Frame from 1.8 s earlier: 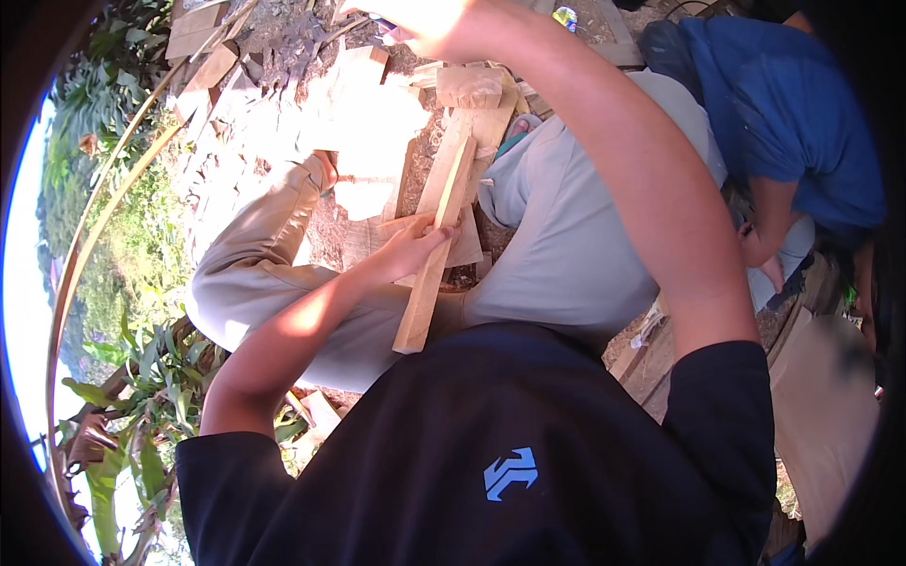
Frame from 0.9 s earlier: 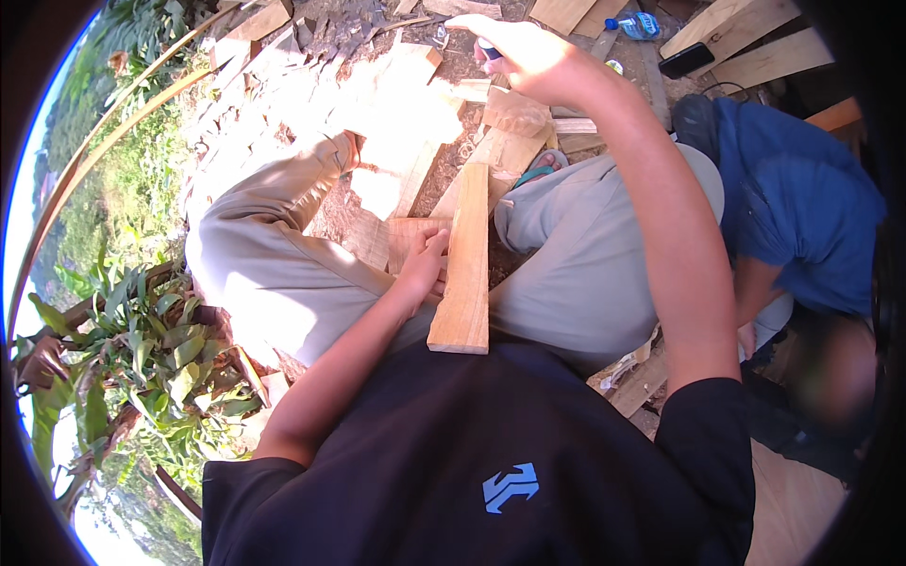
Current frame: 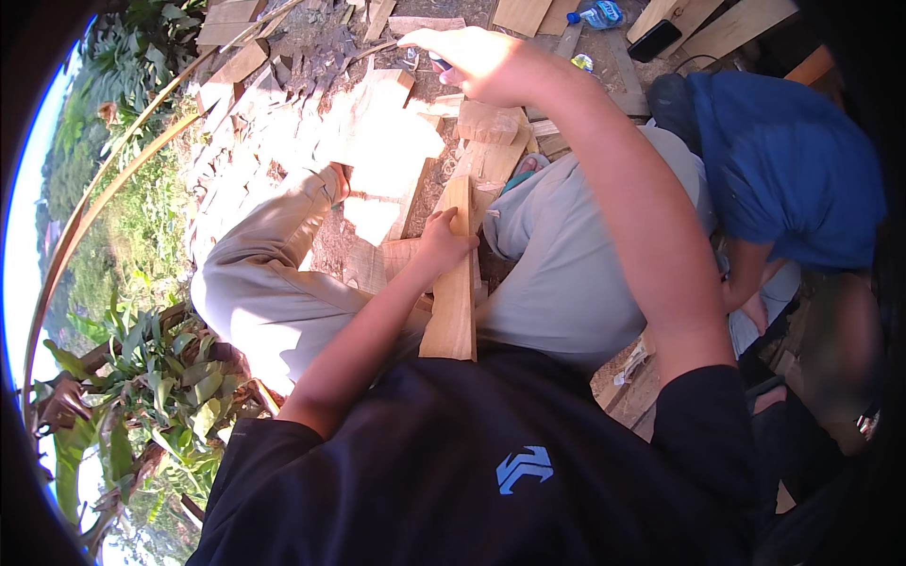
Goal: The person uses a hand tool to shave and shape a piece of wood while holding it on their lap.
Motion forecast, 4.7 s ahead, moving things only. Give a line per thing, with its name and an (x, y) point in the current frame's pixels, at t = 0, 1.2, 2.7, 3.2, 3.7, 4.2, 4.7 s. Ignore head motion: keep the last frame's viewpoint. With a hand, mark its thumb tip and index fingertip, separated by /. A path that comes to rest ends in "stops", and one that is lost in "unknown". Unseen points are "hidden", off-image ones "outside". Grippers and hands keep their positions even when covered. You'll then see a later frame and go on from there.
long tapered wooden plank: (453, 276) (424, 288) (447, 283) stops
blue-handled chisel: (443, 65) (459, 56) (457, 57) (498, 220) (482, 228) (478, 226) (498, 206)
left hand: (477, 243)/(446, 208) (460, 229)/(453, 223) (321, 71)/(337, 59) (389, 105)/(394, 104) (468, 190)/(482, 188) (464, 162)/(478, 160) (475, 201)/(507, 190)
right hand: (448, 73)/(402, 43) (456, 67)/(426, 29) (456, 66)/(431, 40) (503, 233)/(504, 221) (487, 248)/(488, 237) (478, 247)/(483, 233) (496, 202)/(516, 201)

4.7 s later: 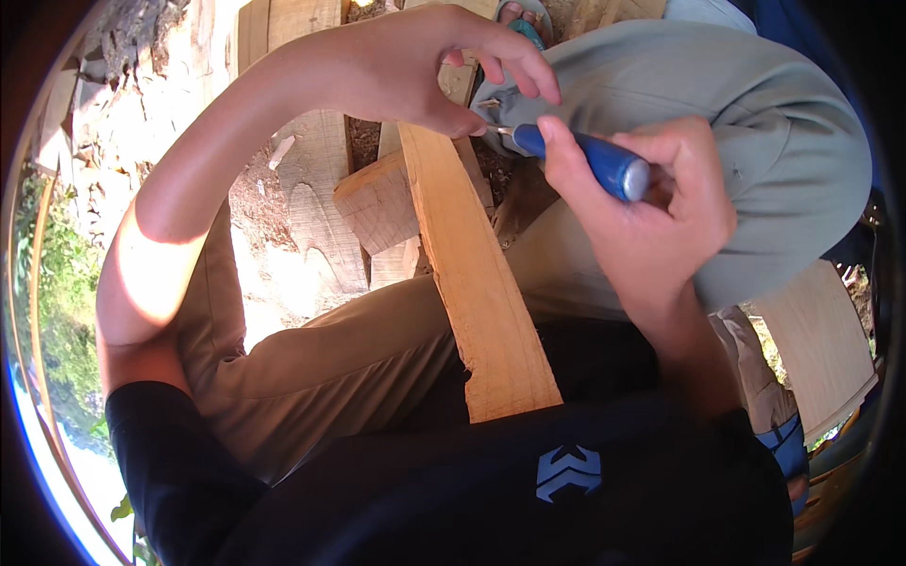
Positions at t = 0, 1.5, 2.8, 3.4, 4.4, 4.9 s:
long tapered wooden plank: (471, 276) (471, 276) (471, 276) (477, 259) (347, 244) (358, 221)
blue-handled chisel: (569, 151) (564, 109) (524, 98) hidden (138, 6) (189, 34)
left hand: (490, 121)/(548, 90) (560, 155)/(563, 105) (534, 138)/(529, 111) unknown
right hand: (555, 134)/(616, 148) (585, 76)/(588, 56) outside (443, 183)/(443, 154) (311, 203)/(349, 172) (322, 84)/(391, 41)

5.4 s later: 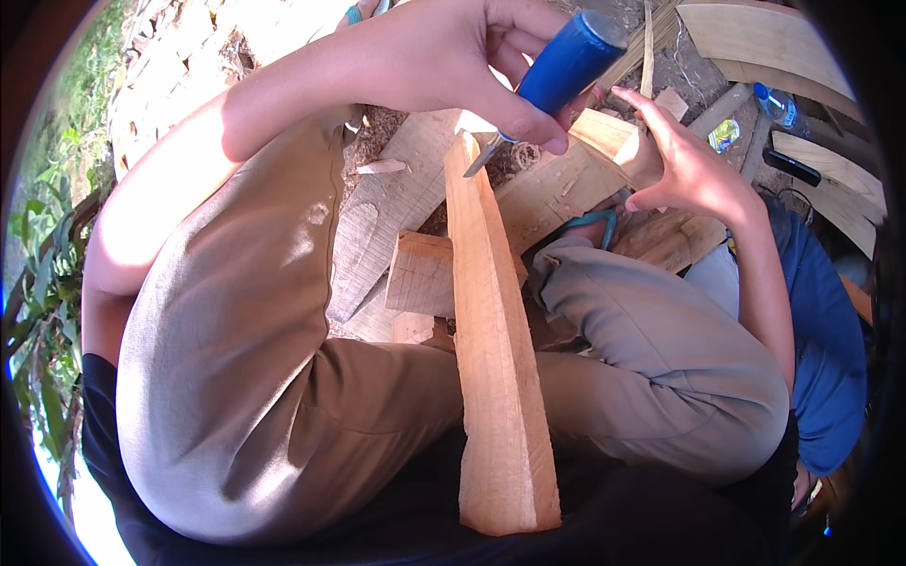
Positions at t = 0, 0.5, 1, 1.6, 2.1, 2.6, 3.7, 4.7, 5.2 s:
blue-handled chisel: (552, 85) (562, 82) (556, 88) (550, 135) (528, 70) (525, 59) (514, 59) (526, 38) outside
chunky wooden mallet block: (616, 144) (612, 142) (625, 138) (665, 90) (624, 108) (630, 98) (595, 34) (595, 34) (574, 38)
left hand: (542, 143)/(574, 109) (547, 144)/(579, 113) (539, 146)/(572, 125) (536, 190)/(554, 160) (526, 143)/(541, 106) (517, 133)/(521, 97) (511, 133)/(528, 89) (535, 106)/(543, 73) (526, 47)/(534, 19)
right hand: (641, 192)/(618, 88) (631, 170)/(630, 99) (640, 149)/(645, 94) (681, 108)/(688, 26) (634, 143)/(648, 69) (633, 149)/(664, 76) (652, 208)/(708, 205) (622, 82)/(653, 54) (580, 64)/(592, 23)

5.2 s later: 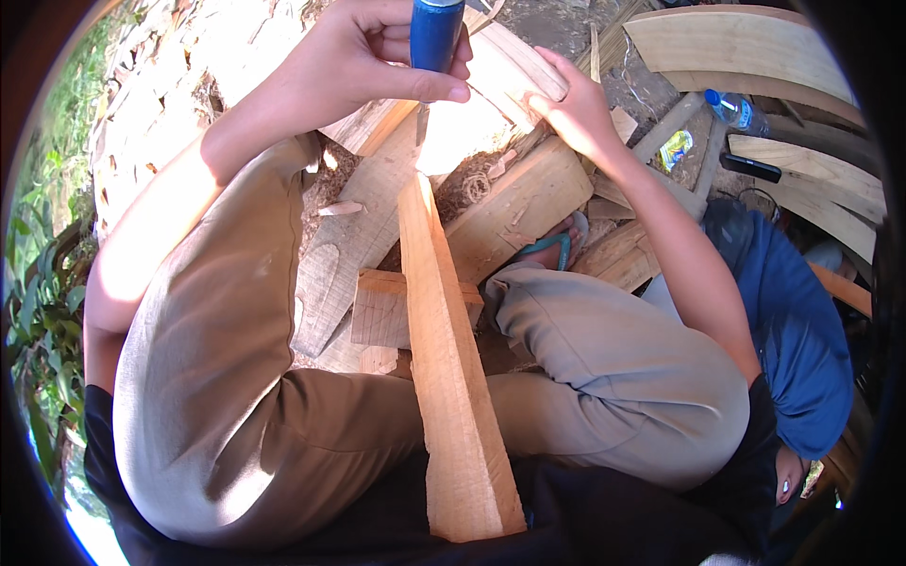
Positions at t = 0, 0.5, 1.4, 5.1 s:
blue-handled chisel: (433, 42) (453, 66) (441, 99) (554, 173)
chunky wooden mallet block: (510, 74) (547, 139) (562, 137) (736, 166)
left hand: (451, 95)/(458, 66) (465, 121)/(481, 85) (452, 138)/(460, 112) (563, 226)/(565, 191)
right hand: (523, 96)/(536, 53) (582, 170)/(574, 130) (563, 137)/(549, 98) (841, 277)/(829, 229)

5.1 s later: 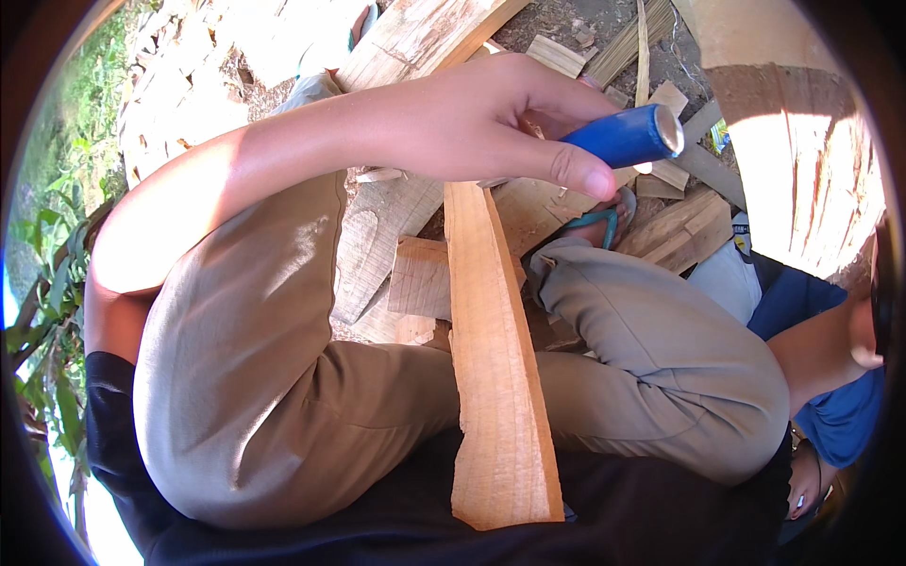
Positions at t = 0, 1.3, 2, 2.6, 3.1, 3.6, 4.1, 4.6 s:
blue-handled chisel: (606, 143) (631, 214) (585, 231) (629, 141) (631, 156) (606, 175) outside outside
chunky wooden mallet block: (793, 156) (808, 224) (832, 336) (810, 159) (815, 191) (766, 142) (605, 144) (616, 154)
left hand: (615, 202)/(617, 163) (614, 272)/(632, 228) (566, 265)/(590, 213) (628, 181)/(627, 152) (632, 197)/(630, 172) (569, 184)/(605, 164) (543, 8)/outside (535, 0)/outside

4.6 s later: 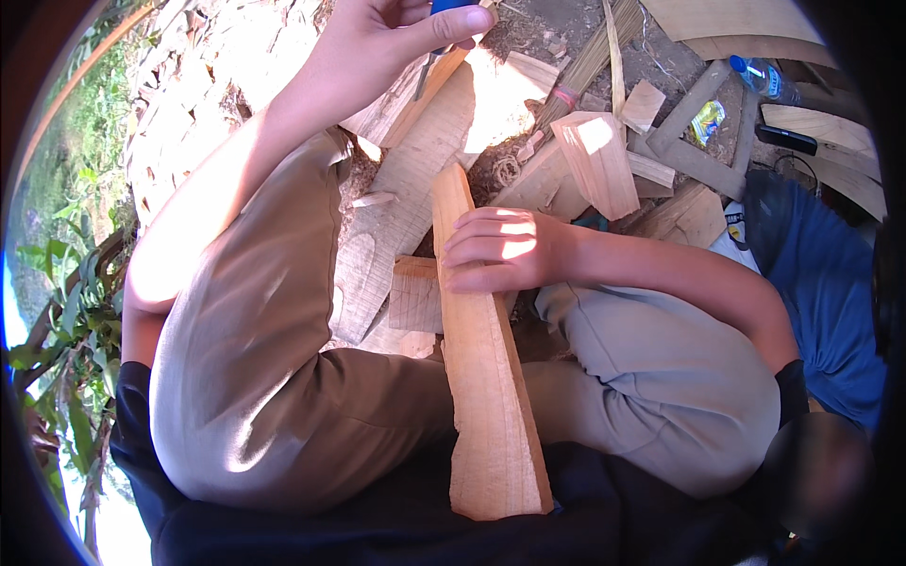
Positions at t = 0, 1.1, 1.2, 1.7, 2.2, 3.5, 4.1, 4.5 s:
long tapered wooden plank: (483, 342) (494, 370) (494, 359) (510, 325) stops
blue-handled chisel: (447, 14) (440, 45) (442, 45) (475, 51) (503, 96) (515, 132) stops
chunky wooden mallet block: (596, 161) (596, 161) (596, 161) (596, 161) (596, 161) (599, 138) stops
left hand: (481, 22)/outside (480, 5)/outside (482, 16)/outside (496, 80)/(510, 44) (518, 124)/(531, 96) (520, 166)/(539, 138) (513, 177)/(532, 151) (512, 180)/(529, 152)
right hand: (476, 283)/(452, 278) (495, 304)/(478, 305) (493, 293)/(475, 296) (508, 260)/(485, 266) (562, 236)/(549, 201) (606, 141)/(625, 88) (588, 153)/(605, 99) (593, 146)/(608, 95)

